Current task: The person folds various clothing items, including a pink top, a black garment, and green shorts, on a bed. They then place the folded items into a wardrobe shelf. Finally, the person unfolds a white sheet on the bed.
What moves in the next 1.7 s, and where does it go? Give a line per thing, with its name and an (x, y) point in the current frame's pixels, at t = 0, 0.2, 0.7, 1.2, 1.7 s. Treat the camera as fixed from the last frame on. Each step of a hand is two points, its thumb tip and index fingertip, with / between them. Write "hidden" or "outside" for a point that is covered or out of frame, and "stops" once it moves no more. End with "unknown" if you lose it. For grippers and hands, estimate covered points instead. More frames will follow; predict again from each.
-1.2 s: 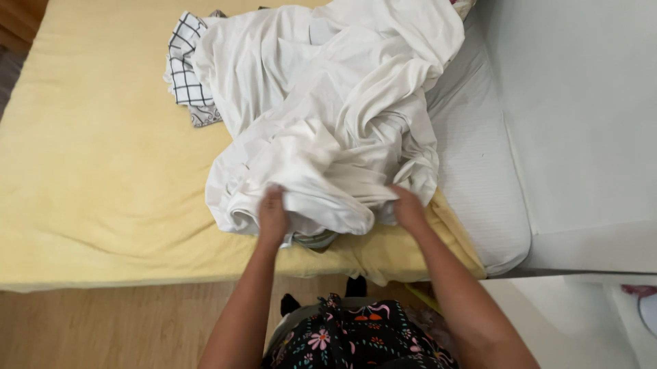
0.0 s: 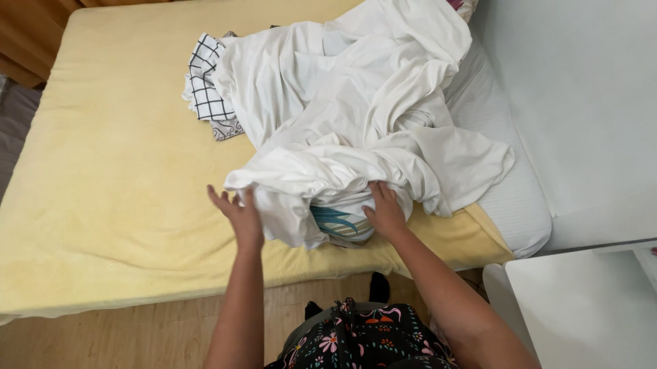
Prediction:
left hand: (252, 189)/(220, 185) (323, 215)/(298, 172) (315, 197)/(329, 191) (333, 202)/(339, 196) (329, 223)/(327, 212)
right hand: (364, 206)/(373, 178) (368, 203)/(369, 181) (491, 161)/(490, 168) (381, 206)/(379, 178) (374, 206)/(377, 184)

